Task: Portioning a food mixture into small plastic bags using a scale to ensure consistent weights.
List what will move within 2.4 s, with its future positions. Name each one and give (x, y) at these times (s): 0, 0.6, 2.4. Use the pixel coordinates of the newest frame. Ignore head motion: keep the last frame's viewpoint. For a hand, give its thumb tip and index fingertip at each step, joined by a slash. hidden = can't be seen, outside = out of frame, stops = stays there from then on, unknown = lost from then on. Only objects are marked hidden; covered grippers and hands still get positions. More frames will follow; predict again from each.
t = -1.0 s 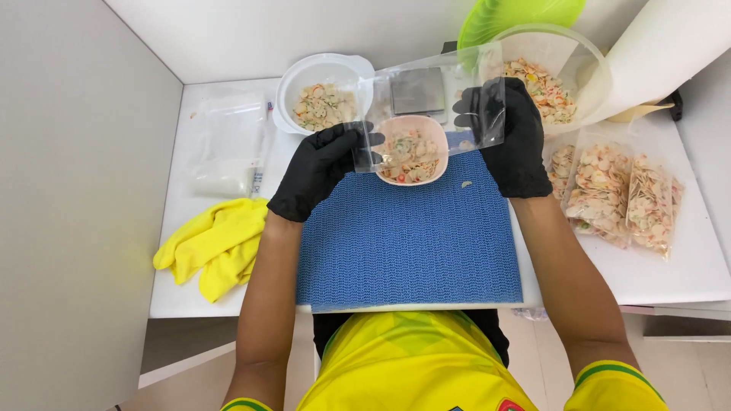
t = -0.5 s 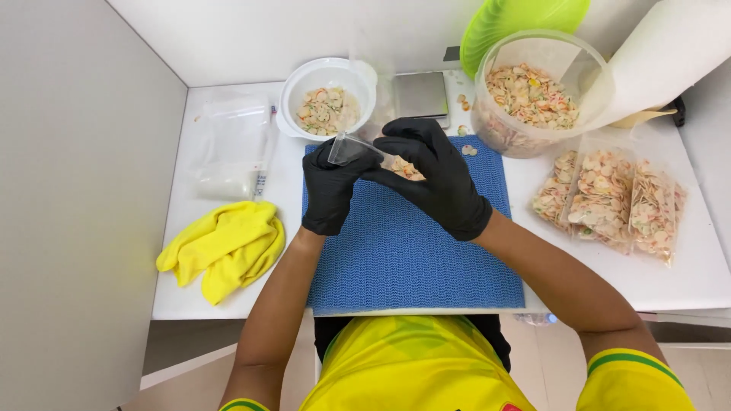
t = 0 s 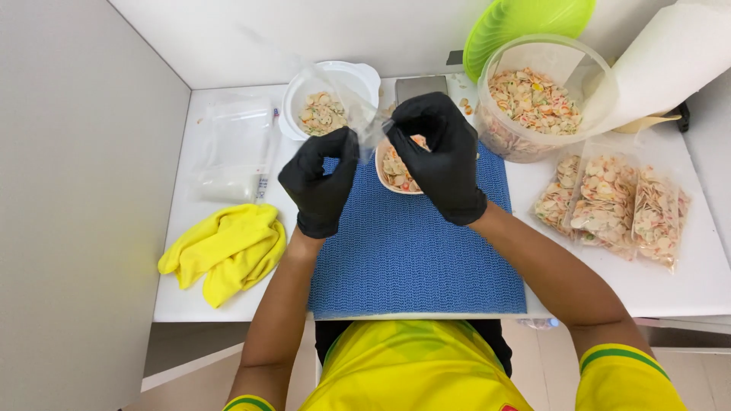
clear plastic zip bag: (326, 86) (352, 56) (362, 62)
left hand: (352, 132)/(348, 139) (372, 97)/(363, 112) (408, 101)/(404, 60)
right hand: (389, 123)/(401, 114) (417, 110)/(397, 107) (397, 143)/(406, 88)

